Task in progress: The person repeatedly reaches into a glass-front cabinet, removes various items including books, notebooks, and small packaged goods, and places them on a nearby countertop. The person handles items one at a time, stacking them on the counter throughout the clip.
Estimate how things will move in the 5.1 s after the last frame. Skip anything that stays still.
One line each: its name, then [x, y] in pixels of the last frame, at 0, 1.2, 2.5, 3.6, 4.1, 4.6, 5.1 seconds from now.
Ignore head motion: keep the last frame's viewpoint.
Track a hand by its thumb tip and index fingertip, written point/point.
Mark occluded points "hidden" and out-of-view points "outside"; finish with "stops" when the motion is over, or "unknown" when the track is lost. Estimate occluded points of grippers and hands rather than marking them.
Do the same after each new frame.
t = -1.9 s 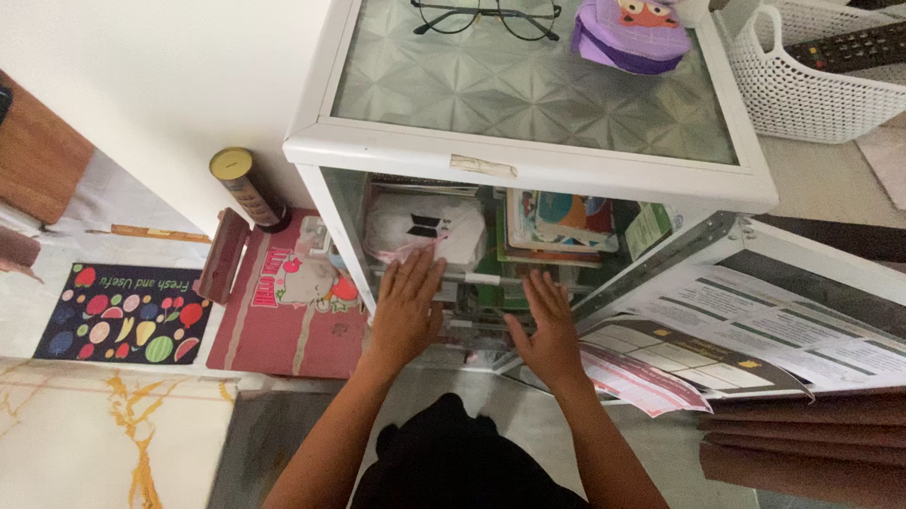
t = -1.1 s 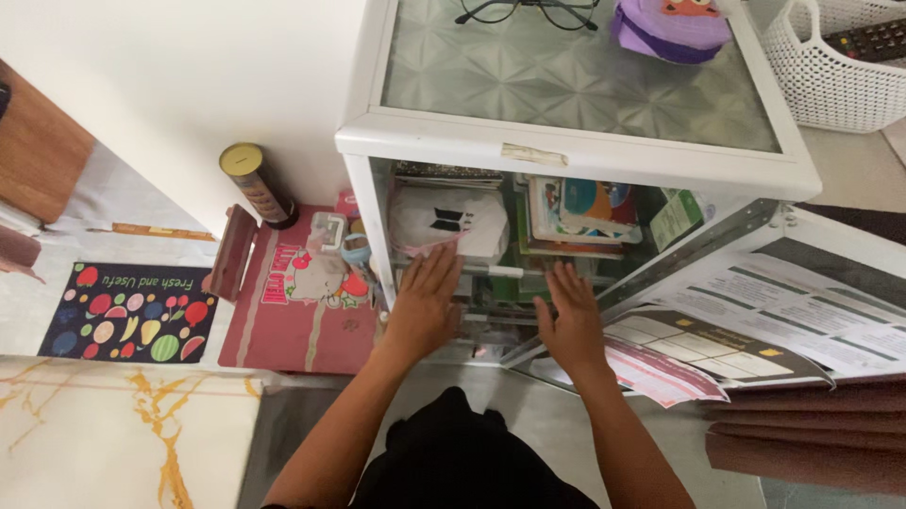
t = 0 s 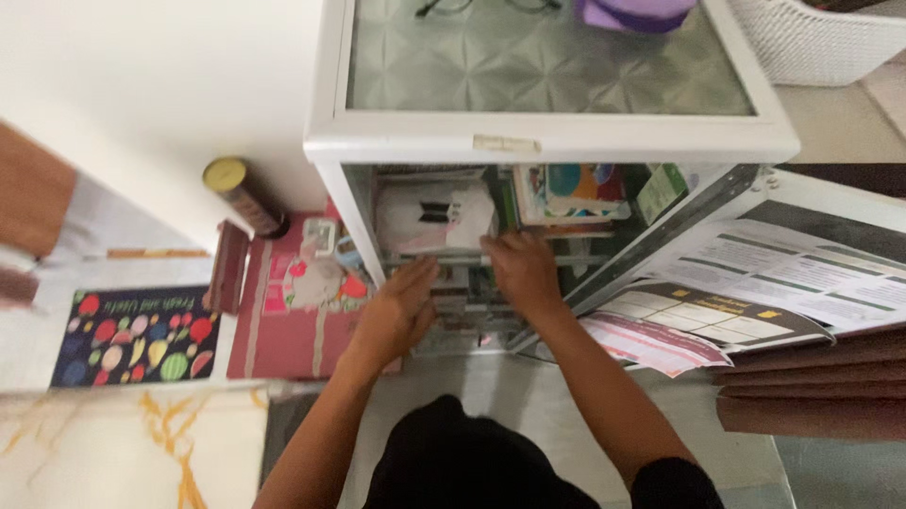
white plastic pouch with black logo: [435, 216] [390, 475] [89, 461] [78, 452] stops
book stack with teal and orange cover: [569, 197] [569, 197] [569, 197] [569, 197] [573, 204] [572, 219] [575, 234]
left hand: [429, 306]/[433, 268] outside/[288, 500] [144, 504]/[113, 482] [500, 274]/[489, 252] [513, 191]/[507, 185] [523, 197]/[511, 197] [561, 234]/[531, 236]
right hand: [493, 254]/[485, 241] [419, 459]/[413, 409] outside/[214, 493] [557, 281]/[565, 259] [550, 289]/[559, 267] [580, 278]/[560, 280] [594, 260]/[571, 263]

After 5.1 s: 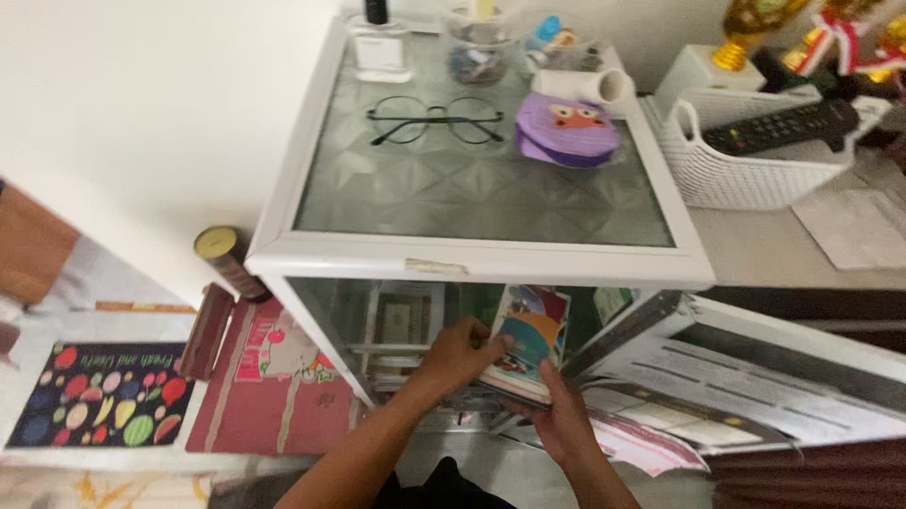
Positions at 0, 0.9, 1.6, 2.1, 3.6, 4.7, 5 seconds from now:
book stack with teal and orange cover: [525, 341] outside outside outside outside stops
brown batik notebook stack: [423, 280] [423, 280] hidden hidden hidden [415, 351] [426, 379]
white face mask: hidden hidden hidden hidden hidden [387, 310] [395, 339]
left hand: [510, 342]/[485, 336] outside outside outside [400, 287]/[370, 264] [385, 360]/[387, 347] [396, 398]/[384, 366]
right hand: [549, 362]/[530, 361] [397, 488]/[386, 464] outside/[173, 478] outside/[162, 497] [438, 253]/[441, 247] [470, 371]/[465, 356] [497, 374]/[502, 352]

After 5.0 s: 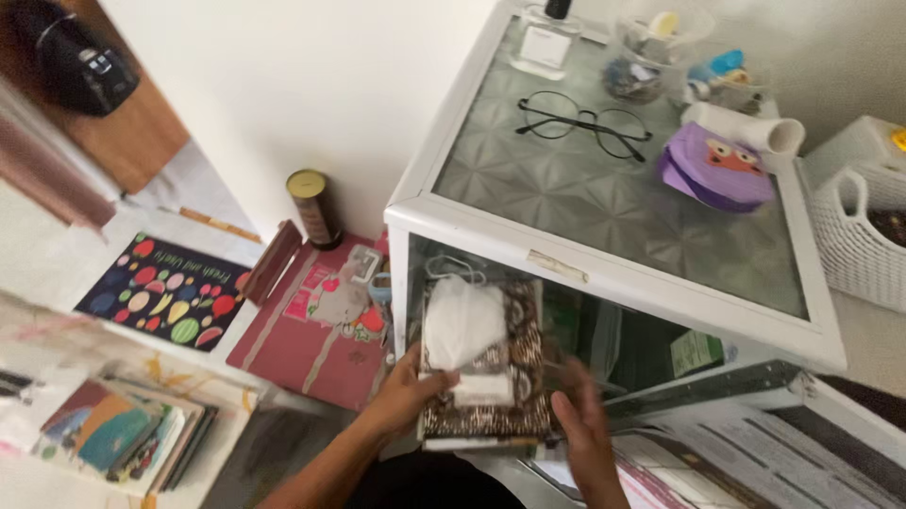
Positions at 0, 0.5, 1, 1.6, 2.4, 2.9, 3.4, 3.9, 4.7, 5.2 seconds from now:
brown batik notebook stack: [484, 368] [445, 454] outside outside outside stops
white face mask: [464, 320] [402, 418] outside [36, 373] outside stops
left hand: [452, 376]/[443, 341] [419, 483]/[410, 423] outside outside outside outside outside outside [468, 325]/[469, 299] [470, 321]/[471, 299]
right hand: [556, 386]/[561, 365] [429, 438]/[452, 363] outside [54, 368]/[64, 336] outside outside outside [385, 435]/[387, 417] [509, 263]/[511, 259] [503, 229]/[502, 230]

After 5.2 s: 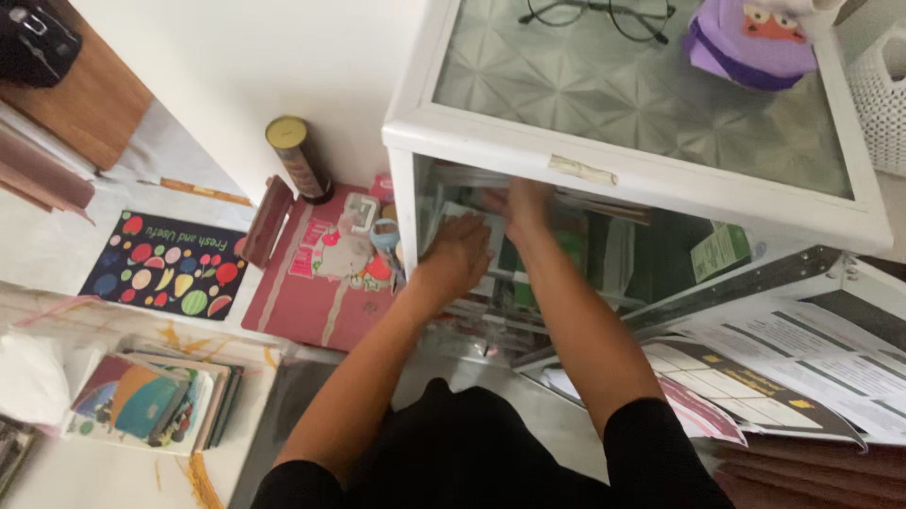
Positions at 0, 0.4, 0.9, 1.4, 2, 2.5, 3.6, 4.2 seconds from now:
red notebook stack: hidden [501, 235] [504, 318] [440, 392] outside outside outside outside
left hand: [489, 253]/[489, 230] [442, 307]/[451, 304] [473, 339]/[470, 306] [414, 450]/[391, 397] outside outside outside outside
right hand: [515, 152]/[513, 155] [539, 264]/[534, 259] [547, 367]/[543, 342] [511, 394]/[508, 361] outside/[273, 503] outside outside outside

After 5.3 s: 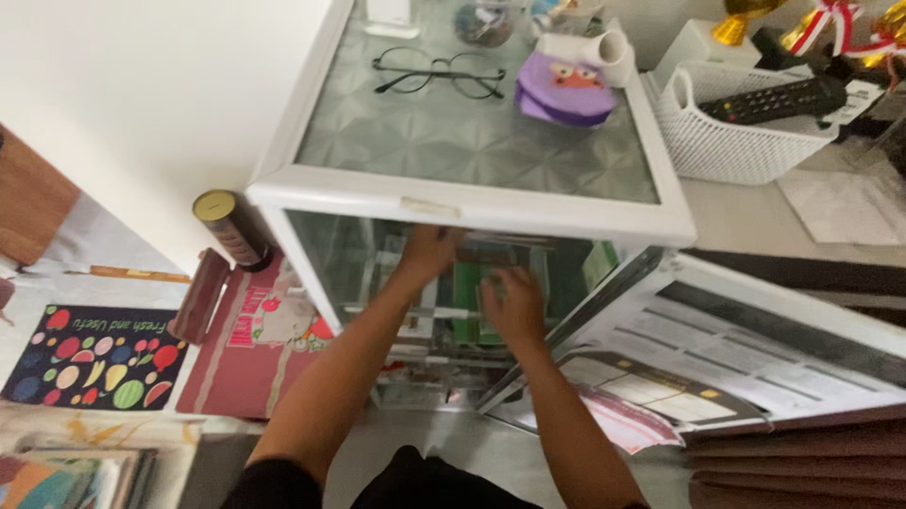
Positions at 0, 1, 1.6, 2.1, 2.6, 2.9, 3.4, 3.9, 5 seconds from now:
book stack with olive-gold cover: hidden hidden hidden hidden hidden [463, 272] [444, 430] outside outside
left hand: [463, 223]/[459, 216] [456, 169]/[449, 171] [452, 170]/[443, 172] [448, 170]/[439, 173] [438, 188]/[434, 192] [442, 245]/[438, 237] [407, 467]/[391, 403] outside outside
right hand: [487, 284]/[495, 274] [486, 281]/[493, 272] [526, 239]/[543, 230] [545, 234]/[541, 240] [526, 241]/[536, 232] [501, 274]/[500, 265] [495, 480]/[494, 441] outside/[388, 483] outside

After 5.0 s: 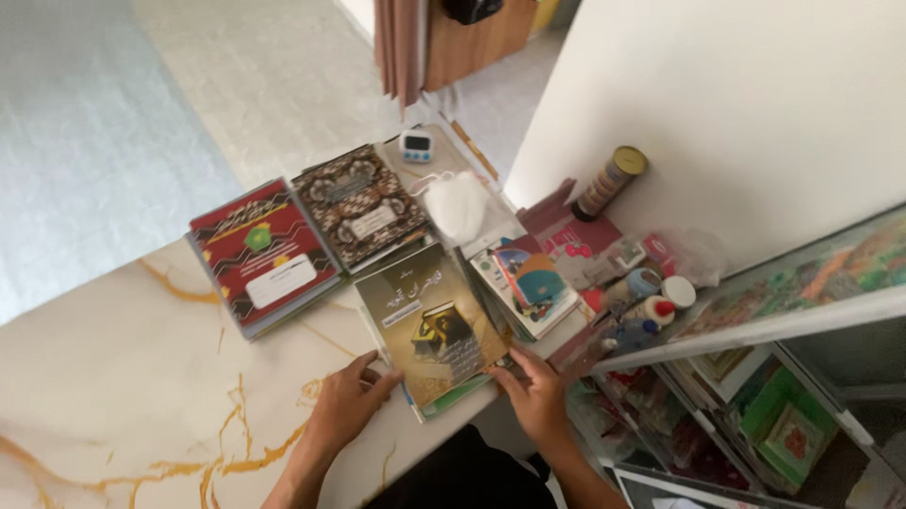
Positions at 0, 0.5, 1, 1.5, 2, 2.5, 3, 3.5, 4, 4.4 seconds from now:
book stack with olive-gold cover: [432, 328] [429, 325] [406, 290] stops
book stack with green, white and blue cover: outside outside outside outside outside outside outside [896, 441] [698, 447] [506, 440]
left hand: [399, 375]/[382, 353] [399, 383]/[354, 346] [513, 366]/[512, 353] [868, 329]/[835, 308] outside/[876, 266] outside/[897, 263] [839, 334]/[809, 331] [807, 394]/[787, 369] [635, 349]/[624, 340] [465, 449]/[417, 380]
right hand: [497, 369]/[510, 344] [506, 369]/[513, 352] [726, 388]/[729, 385] outside outside outside outside/[903, 390] [807, 497]/[819, 473] [677, 495]/[687, 437] [553, 463]/[543, 386]

